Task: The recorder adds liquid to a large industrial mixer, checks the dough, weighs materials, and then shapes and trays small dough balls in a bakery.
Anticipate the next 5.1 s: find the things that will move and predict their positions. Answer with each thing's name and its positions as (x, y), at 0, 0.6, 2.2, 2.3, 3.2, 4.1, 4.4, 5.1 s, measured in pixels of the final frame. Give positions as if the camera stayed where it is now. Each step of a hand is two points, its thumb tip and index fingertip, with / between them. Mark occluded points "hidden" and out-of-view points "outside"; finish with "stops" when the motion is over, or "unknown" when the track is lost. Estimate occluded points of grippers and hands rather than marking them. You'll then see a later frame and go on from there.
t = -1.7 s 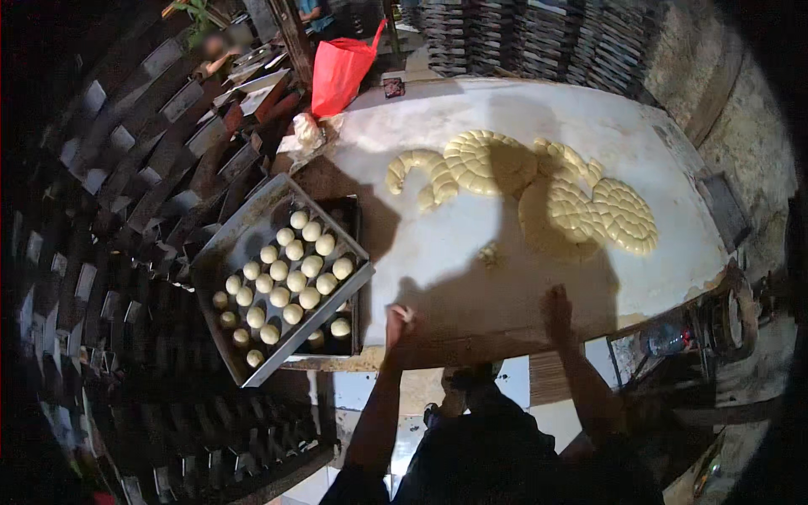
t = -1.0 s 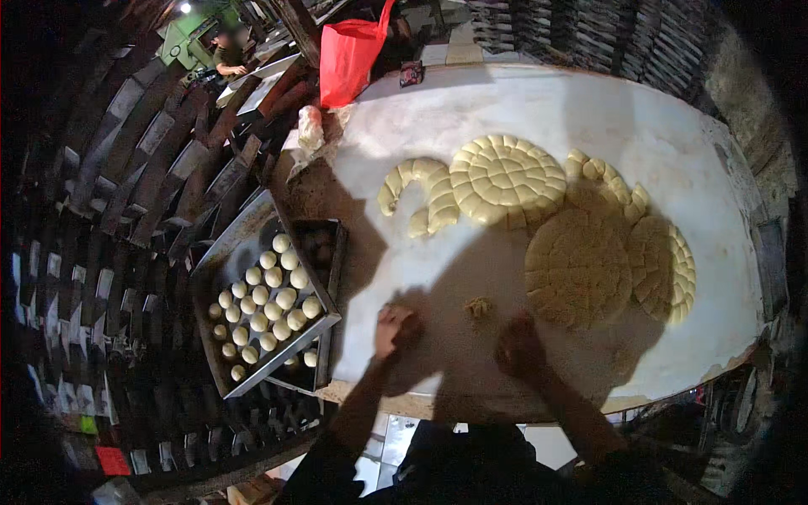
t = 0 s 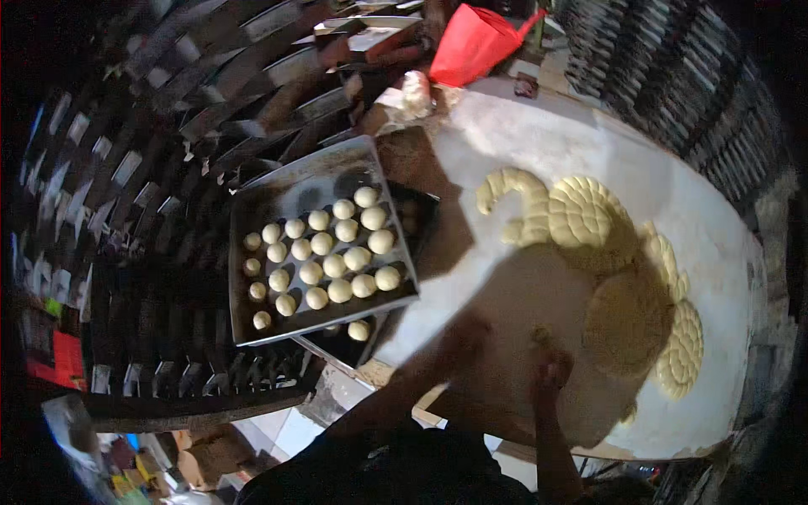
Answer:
small dough ball: (467, 333) (258, 213) (264, 204) stops
small dough ball: (552, 366) (382, 262) (263, 218) stops
small dough ball: hidden hidden hidden (474, 229) (417, 326) (398, 350) (429, 358) hidden
small dough ball: hidden hidden hidden hidden (554, 354) (534, 402) (502, 393) (543, 397)
left hand: (475, 343)/(478, 331) (266, 209)/(268, 204) (516, 285)/(507, 282) (520, 252)/(497, 248) (430, 341)/(424, 333) (458, 368)/(457, 352) (470, 364)/(476, 353) (460, 355)/(463, 344)
right hand: (543, 359)/(549, 355) (390, 259)/(391, 250) (534, 373)/(542, 361) (547, 378)/(560, 367) (560, 367)/(563, 364) (551, 382)/(557, 371) (517, 391)/(526, 384) (538, 392)/(538, 388)

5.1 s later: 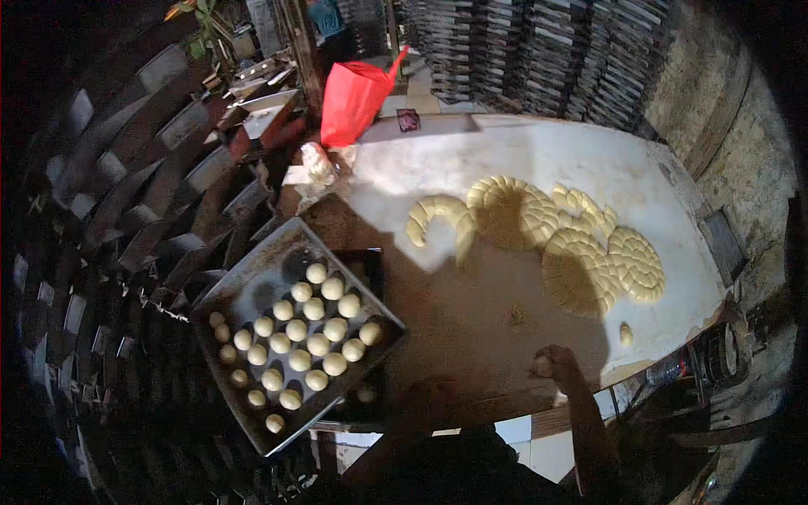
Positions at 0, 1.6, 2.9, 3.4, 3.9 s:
small dough ball: hidden (408, 358) (225, 307) stops
small dough ball: (543, 366) (541, 351) (336, 329) (242, 320) (242, 320)
small dough ball: hidden hidden hidden (391, 221) (395, 304)
left hand: (454, 372)/(451, 362) (454, 360)/(448, 348) (254, 314)/(241, 283) (397, 216)/(390, 199) (409, 304)/(403, 293)
right hand: (537, 362)/(535, 360) (528, 360)/(530, 345) (302, 325)/(298, 314) (546, 361)/(550, 358) (548, 352)/(554, 349)

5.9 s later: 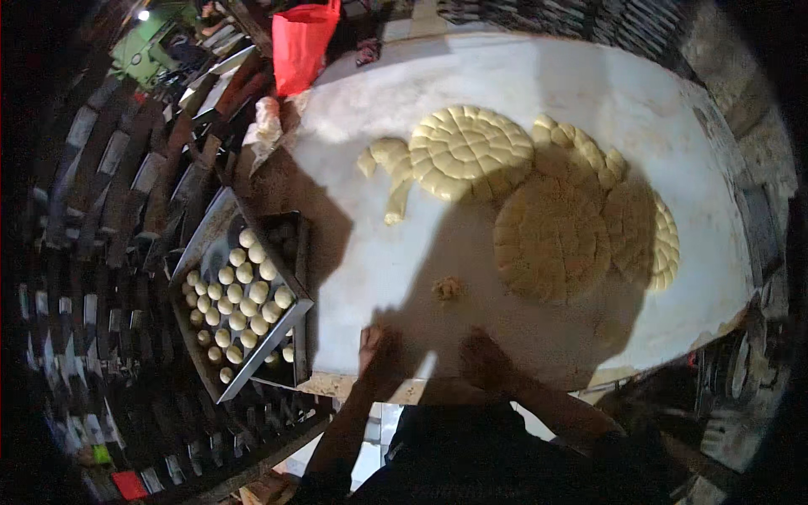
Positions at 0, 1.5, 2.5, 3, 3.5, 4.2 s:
small dough ball: (379, 345) (391, 339) (348, 338) (347, 316) (282, 301) (184, 270)
small dough ball: (478, 353) (409, 349) (509, 331) (497, 316) (526, 344) (238, 272)
left hand: (373, 336)/(373, 325) (376, 361)/(380, 349) (363, 338)/(361, 331) (335, 307)/(326, 303) (288, 373)/(293, 361) (159, 282)/(150, 264)
right hand: (457, 356)/(459, 342) (391, 348)/(398, 344) (490, 342)/(495, 326) (480, 311)/(488, 304) (524, 341)/(522, 339) (216, 277)/(213, 266)

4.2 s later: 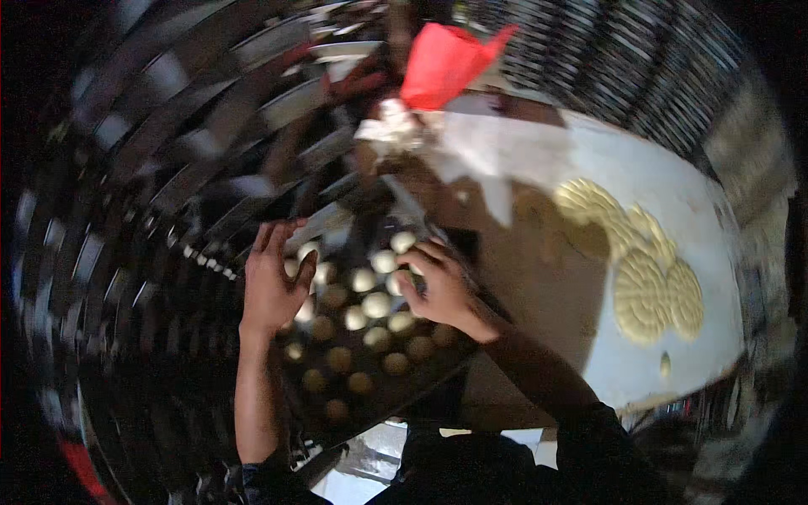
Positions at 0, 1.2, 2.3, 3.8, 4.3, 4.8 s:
small dough ball: (407, 278) (328, 270) stops
small dough ball: hidden (488, 330) (545, 346) (327, 237) (341, 239) (341, 239)
small dough ball: hidden (612, 369) (602, 363) (591, 387) (634, 373) (582, 366)
left hand: (310, 255)/(305, 222) (492, 335)/(478, 330) (562, 356)/(548, 347) (358, 278)/(362, 258) (421, 362)/(414, 338) (501, 361)/(494, 356)
right hand: (404, 276)/(405, 260) (602, 365)/(605, 358) (585, 363)/(590, 356) (595, 375)/(588, 377) (633, 363)/(629, 366) (571, 363)/(580, 352)

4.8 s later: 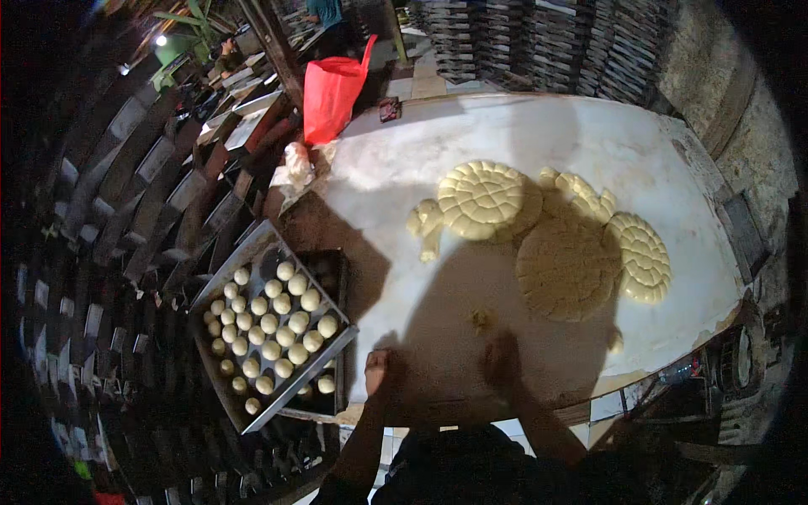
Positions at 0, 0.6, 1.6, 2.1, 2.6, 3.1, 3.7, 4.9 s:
small dough ball: (500, 356) (534, 356) (237, 292) (245, 292) stops
small dough ball: hidden hidden hidden hidden (386, 230) (374, 378) (386, 384) (394, 336)
small dough ball: hidden hidden hidden hidden hidden hidden (537, 369) (514, 330)
left hand: (399, 360)/(395, 357) (394, 343)/(391, 341) (278, 406)/(269, 390) (394, 240)/(406, 214) (382, 258)/(384, 240) (380, 386)/(370, 376) (370, 379)/(368, 374) (413, 334)/(409, 329)
right hand: (490, 354)/(500, 341) (521, 349)/(526, 344) (253, 309)/(248, 295) (501, 342)/(504, 342) (512, 356)/(518, 354) (464, 372)/(467, 366) (548, 370)/(561, 355) (496, 330)/(504, 323)

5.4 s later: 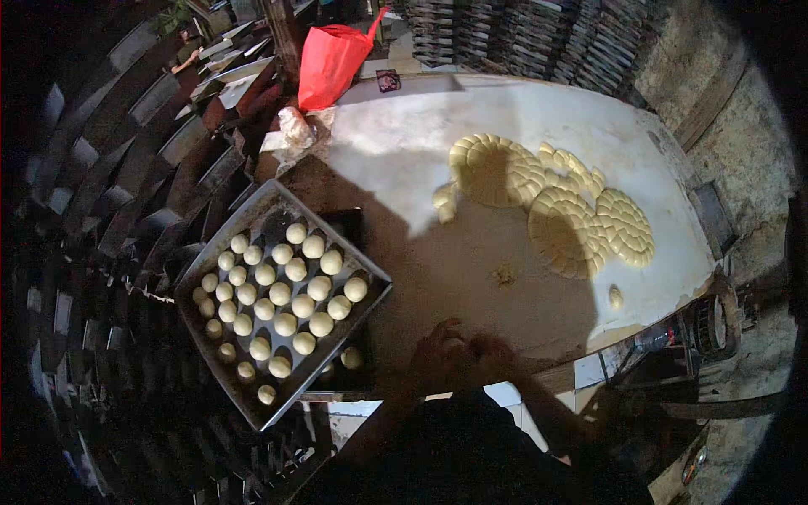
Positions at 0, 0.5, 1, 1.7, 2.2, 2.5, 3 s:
small dough ball: (444, 343) (408, 350) (380, 355) (442, 314) (313, 255) (260, 227) (258, 213)
small dough ball: (485, 350) (504, 305) (540, 330) (522, 301) (551, 292) (259, 236) (268, 227)
left hand: (458, 348)/(454, 330) (477, 366)/(476, 357) (418, 350)/(411, 340) (440, 300)/(440, 292) (307, 279)/(305, 253) (258, 234)/(257, 211) (387, 213)/(391, 187)
right hand: (474, 348)/(476, 344) (489, 302)/(495, 298) (527, 334)/(531, 322) (508, 297)/(513, 296) (535, 296)/(532, 287) (265, 246)/(267, 227) (467, 268)/(472, 260)

